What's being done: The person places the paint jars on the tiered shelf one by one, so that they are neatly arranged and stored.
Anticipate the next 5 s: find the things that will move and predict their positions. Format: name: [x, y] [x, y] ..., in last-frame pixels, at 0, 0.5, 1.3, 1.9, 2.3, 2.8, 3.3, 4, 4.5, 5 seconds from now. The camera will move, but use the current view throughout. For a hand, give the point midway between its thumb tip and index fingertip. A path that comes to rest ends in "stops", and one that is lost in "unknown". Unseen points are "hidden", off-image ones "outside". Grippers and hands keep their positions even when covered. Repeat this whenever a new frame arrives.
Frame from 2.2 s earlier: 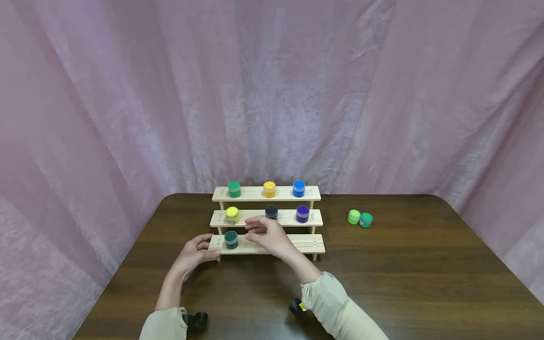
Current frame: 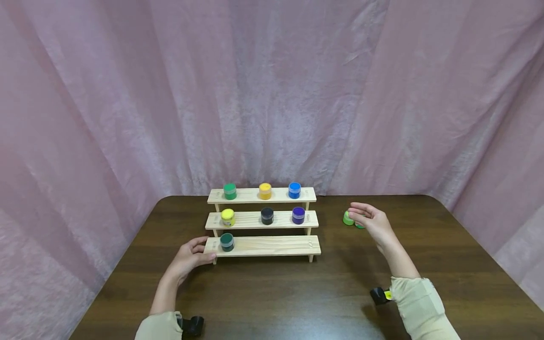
emerald green paint jar: [360, 224] [360, 224] [360, 224] [361, 221] [361, 221] [364, 222] [365, 219] [341, 219] [318, 221] [288, 227]
right hand: [347, 208] [359, 206] [362, 210] [357, 216] [357, 218] [360, 216] [359, 213] [337, 213] [314, 217] [283, 223]

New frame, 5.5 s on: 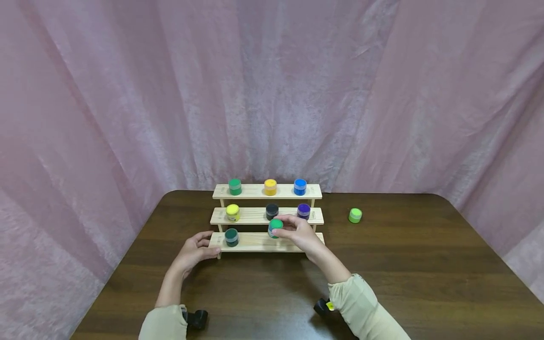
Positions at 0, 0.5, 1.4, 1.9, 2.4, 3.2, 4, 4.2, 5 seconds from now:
right hand: [271, 224] [271, 223] [293, 219] [314, 217] [328, 216] [343, 216] [356, 211] stops

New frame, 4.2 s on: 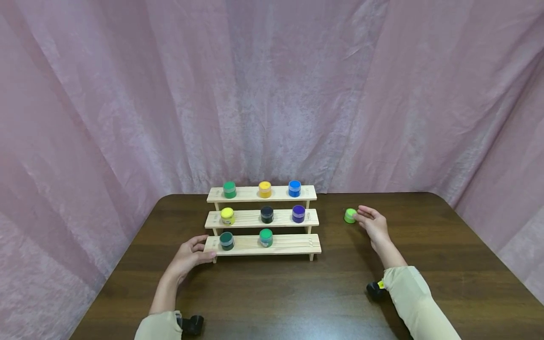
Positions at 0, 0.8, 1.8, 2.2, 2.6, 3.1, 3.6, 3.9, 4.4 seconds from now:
lime green paint jar: [350, 216] [350, 216] [350, 214] [348, 215] [346, 216] [338, 218] [324, 223] [311, 231] [302, 237]
right hand: [353, 210] [351, 209] [345, 210] [344, 210] [341, 210] [332, 211] [317, 218] [305, 227] [296, 233]

